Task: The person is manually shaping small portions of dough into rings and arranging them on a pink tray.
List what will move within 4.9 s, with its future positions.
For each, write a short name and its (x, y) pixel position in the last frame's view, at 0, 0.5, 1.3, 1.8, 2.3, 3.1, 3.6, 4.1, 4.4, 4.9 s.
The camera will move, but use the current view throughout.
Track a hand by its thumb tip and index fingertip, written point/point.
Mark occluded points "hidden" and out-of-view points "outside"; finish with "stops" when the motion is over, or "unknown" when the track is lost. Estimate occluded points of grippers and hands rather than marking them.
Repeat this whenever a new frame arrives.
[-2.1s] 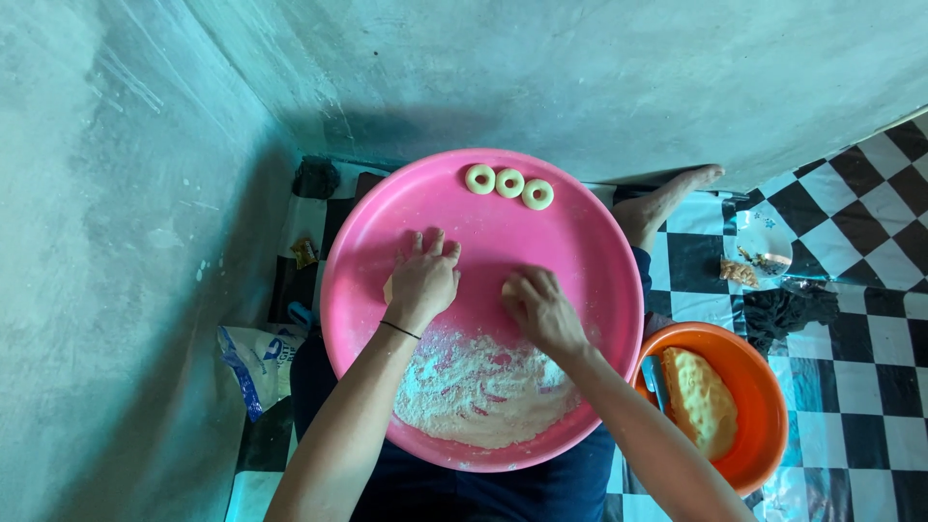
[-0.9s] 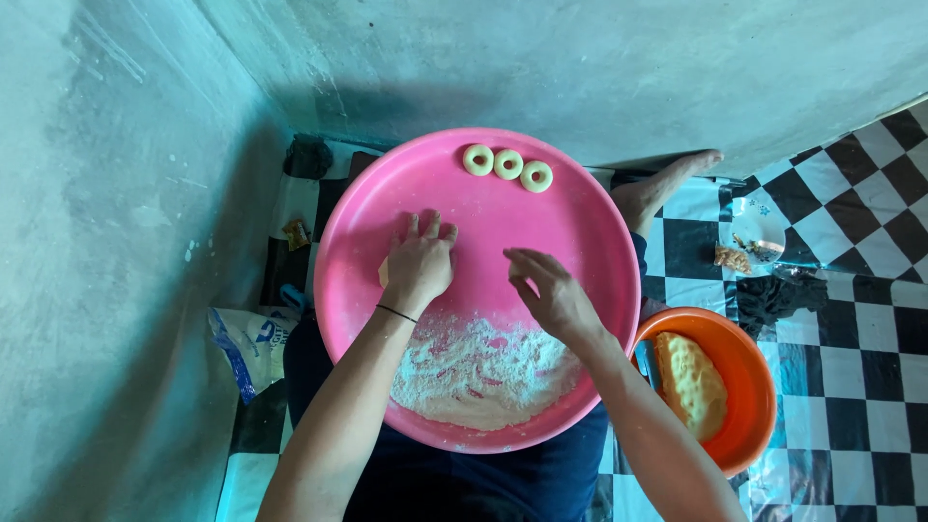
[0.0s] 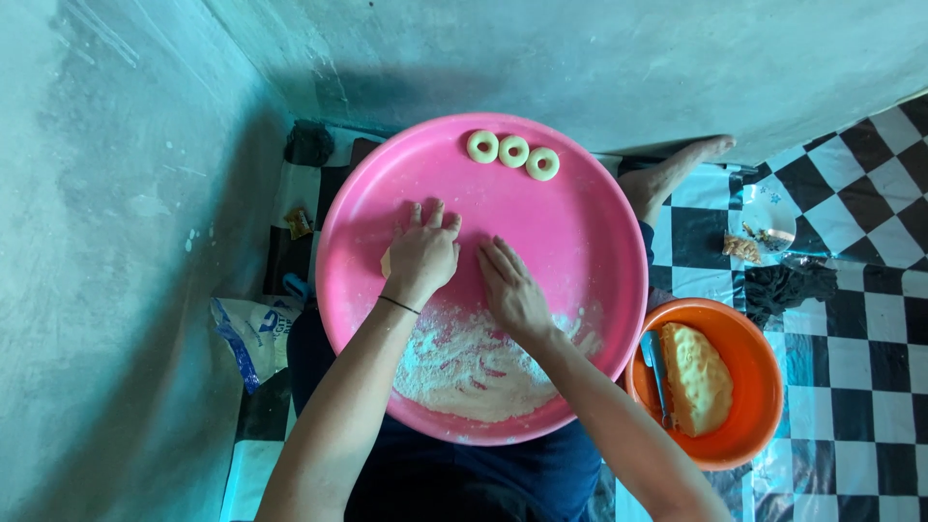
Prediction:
left hand: (454, 244)/(456, 220) (456, 246)/(458, 222) (456, 247)/(460, 222) (456, 247)/(459, 222) (456, 247)/(460, 223) (457, 248)/(460, 222) (458, 244)/(461, 222) (458, 238)/(463, 224) (478, 243)/(473, 210) (476, 237)/(481, 212)
right hand: (486, 274)/(476, 249) (485, 280)/(470, 254) (505, 284)/(494, 260) (496, 275)/(493, 241) (502, 287)/(491, 268) (481, 272)/(474, 246) (499, 261)/(498, 237) (504, 263)/(498, 243) (507, 290)/(500, 273) (502, 289)/(494, 275)

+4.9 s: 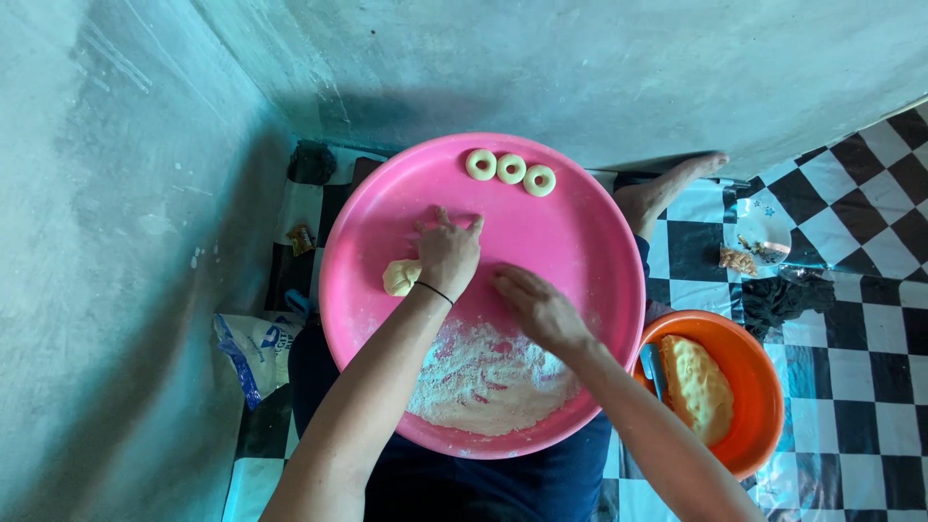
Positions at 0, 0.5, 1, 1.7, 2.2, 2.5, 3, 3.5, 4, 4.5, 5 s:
left hand: (475, 244)/(479, 219) (466, 240)/(481, 224) (471, 259)/(477, 222) (471, 261)/(477, 223) (472, 261)/(478, 226) (471, 257)/(476, 225) (474, 257)/(476, 225) (484, 254)/(477, 216) (473, 249)/(458, 220) (466, 254)/(456, 218) (472, 270)/(453, 216)
right hand: (502, 294)/(494, 280) (504, 301)/(490, 277) (491, 306)/(483, 284) (516, 269)/(520, 248) (518, 272)/(525, 254) (490, 300)/(481, 271) (490, 299)/(485, 274) (488, 300)/(485, 266) (502, 289)/(494, 264) (509, 264)/(509, 245) (502, 260)/(499, 242)

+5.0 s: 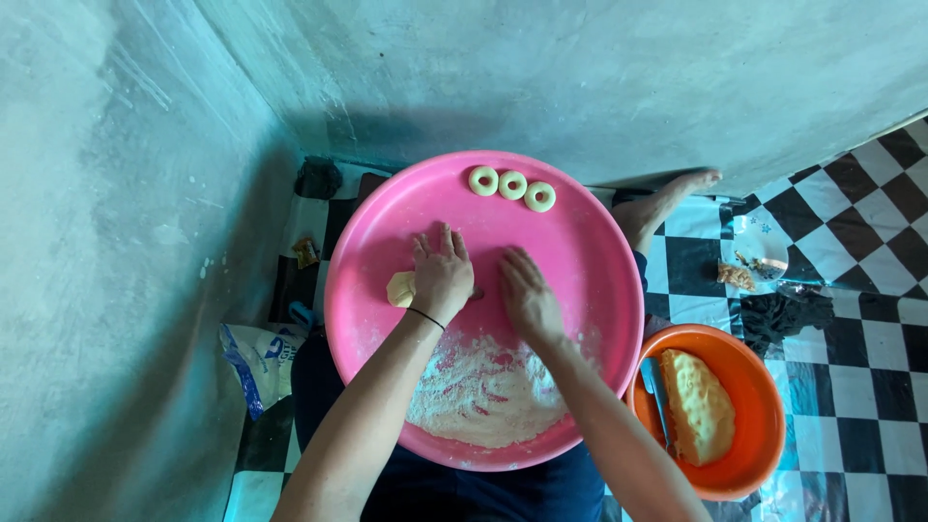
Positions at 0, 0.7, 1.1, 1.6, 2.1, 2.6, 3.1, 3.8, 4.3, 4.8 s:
right hand: (503, 277)/(499, 260) (490, 314)/(484, 288) (499, 282)/(500, 257) (501, 281)/(507, 256) (504, 309)/(498, 287) (510, 299)/(511, 267) (506, 306)/(497, 288) (500, 302)/(498, 274) (511, 308)/(499, 290) (523, 305)/(517, 282)

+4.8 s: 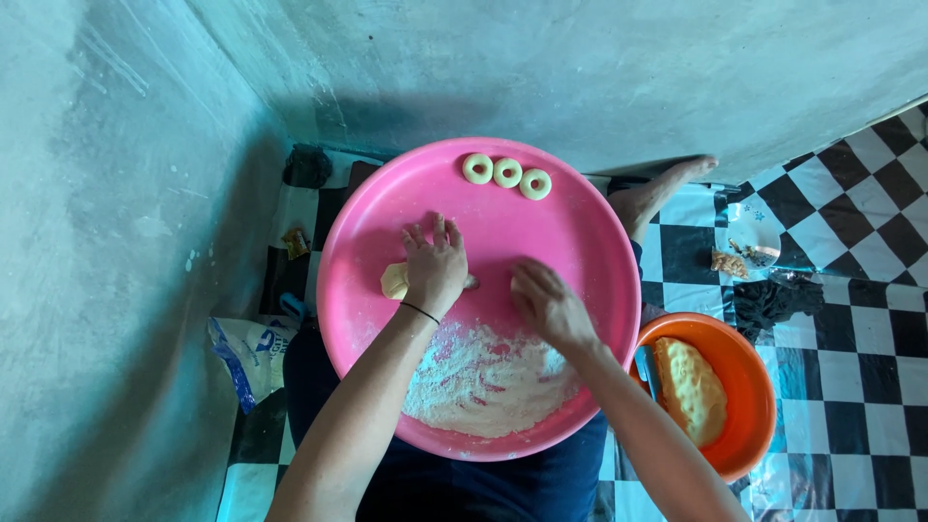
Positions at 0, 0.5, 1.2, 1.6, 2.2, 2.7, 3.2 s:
right hand: (516, 292)/(510, 269) (515, 290)/(510, 266) (487, 291)/(480, 266) (506, 265)/(505, 240) (494, 266)/(494, 237) (500, 313)/(498, 277) (489, 307)/(486, 270)

